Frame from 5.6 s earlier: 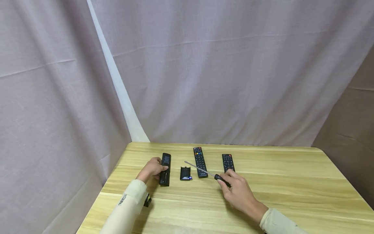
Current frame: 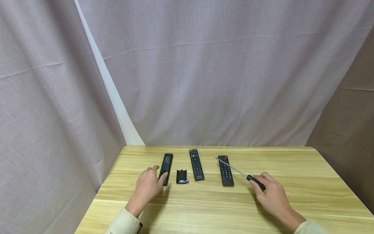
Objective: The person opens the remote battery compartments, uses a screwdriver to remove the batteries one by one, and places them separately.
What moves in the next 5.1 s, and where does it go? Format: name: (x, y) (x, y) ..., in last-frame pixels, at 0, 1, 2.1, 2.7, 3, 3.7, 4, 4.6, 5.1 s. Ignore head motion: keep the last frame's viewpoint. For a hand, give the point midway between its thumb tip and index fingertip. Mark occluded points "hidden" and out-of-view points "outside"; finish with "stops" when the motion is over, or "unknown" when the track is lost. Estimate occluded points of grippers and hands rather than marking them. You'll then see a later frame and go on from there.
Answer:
black and yellow screwdriver: (243, 174) (255, 171) (258, 176) (258, 176) (259, 176) (269, 173) (273, 172) (276, 172) (276, 172)
right hand: (256, 179) (268, 175) (269, 185) (268, 183) (268, 183) (279, 181) (282, 180) (284, 179) (285, 178)

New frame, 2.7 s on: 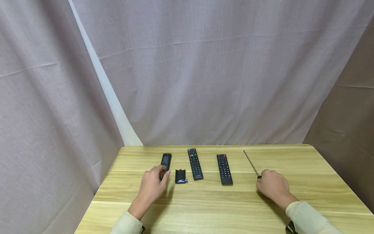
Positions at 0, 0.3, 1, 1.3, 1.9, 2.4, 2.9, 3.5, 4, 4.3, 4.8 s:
black and yellow screwdriver: (257, 174) (258, 174) (268, 172) (271, 171) (274, 170) stops
left hand: (175, 169) (175, 170) (174, 170) (174, 170) (174, 170) (174, 170) (173, 169) (173, 169) (179, 169) (192, 166) (203, 159)
right hand: (267, 182) (267, 182) (277, 179) (280, 178) (283, 177) (284, 176) (279, 172) (252, 177) (251, 180) stops

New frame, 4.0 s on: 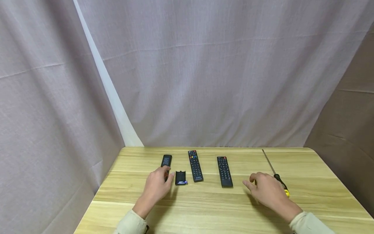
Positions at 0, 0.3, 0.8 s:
left hand: (179, 170) (192, 168) (203, 161)

